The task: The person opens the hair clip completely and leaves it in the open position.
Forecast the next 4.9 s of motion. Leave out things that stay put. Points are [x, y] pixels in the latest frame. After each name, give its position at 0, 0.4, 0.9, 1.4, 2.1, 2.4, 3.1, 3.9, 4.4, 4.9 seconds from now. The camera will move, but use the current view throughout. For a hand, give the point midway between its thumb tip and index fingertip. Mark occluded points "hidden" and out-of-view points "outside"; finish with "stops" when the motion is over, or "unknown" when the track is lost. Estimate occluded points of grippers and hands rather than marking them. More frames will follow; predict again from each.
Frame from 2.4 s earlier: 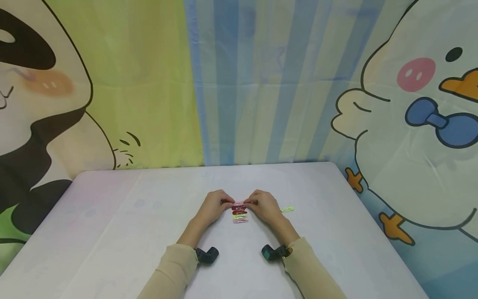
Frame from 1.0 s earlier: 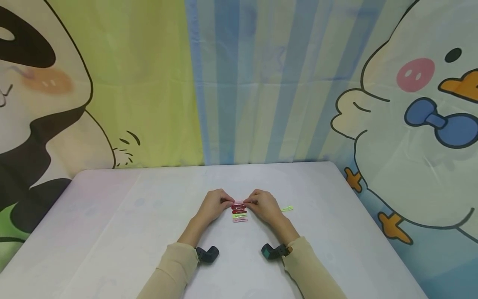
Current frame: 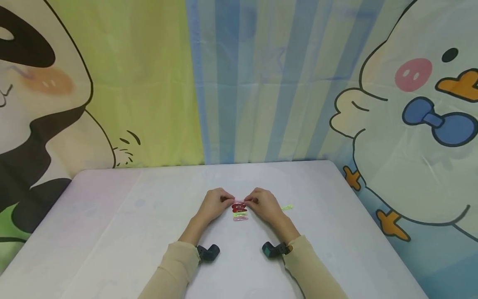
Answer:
light green snap hair clip: [287, 208] [287, 208] [287, 208] [287, 208] [290, 206] [288, 207] [284, 210] [271, 204] [255, 196] [246, 197]
left hand: [232, 201] [234, 197] [242, 200] [261, 203] [285, 204] [284, 204] [280, 208] [266, 203] [248, 195] [240, 197]
right hand: [244, 202] [254, 196] [287, 205] [284, 211] [286, 214] [287, 215] [287, 214] [274, 204] [259, 198] [251, 199]

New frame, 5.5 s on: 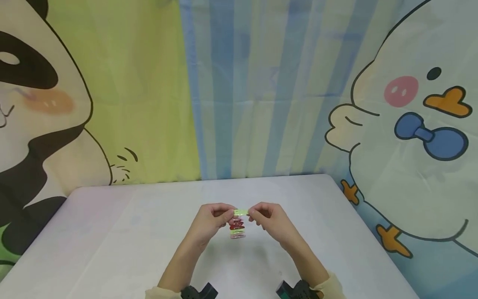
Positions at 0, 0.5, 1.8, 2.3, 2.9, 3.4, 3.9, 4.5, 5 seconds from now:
left hand: [234, 213] [235, 216] [236, 220] [236, 220] [236, 221] [238, 218] [238, 224] [236, 218] [235, 213]
right hand: [246, 214] [246, 221] [248, 222] [249, 223] [249, 224] [250, 222] [248, 224] [246, 221] [247, 213]

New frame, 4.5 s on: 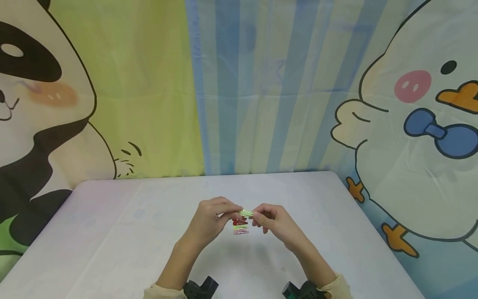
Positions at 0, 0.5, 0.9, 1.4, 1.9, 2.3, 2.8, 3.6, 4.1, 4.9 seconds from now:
light green snap hair clip: [246, 213] [246, 208] [248, 207] [246, 207] [242, 205] [241, 204] [243, 205] [240, 208] stops
left hand: [240, 215] [238, 209] [240, 210] [238, 209] [235, 206] [234, 205] [236, 206] [234, 208] stops
right hand: [249, 217] [250, 210] [253, 210] [251, 209] [248, 206] [246, 206] [246, 206] [245, 209] stops

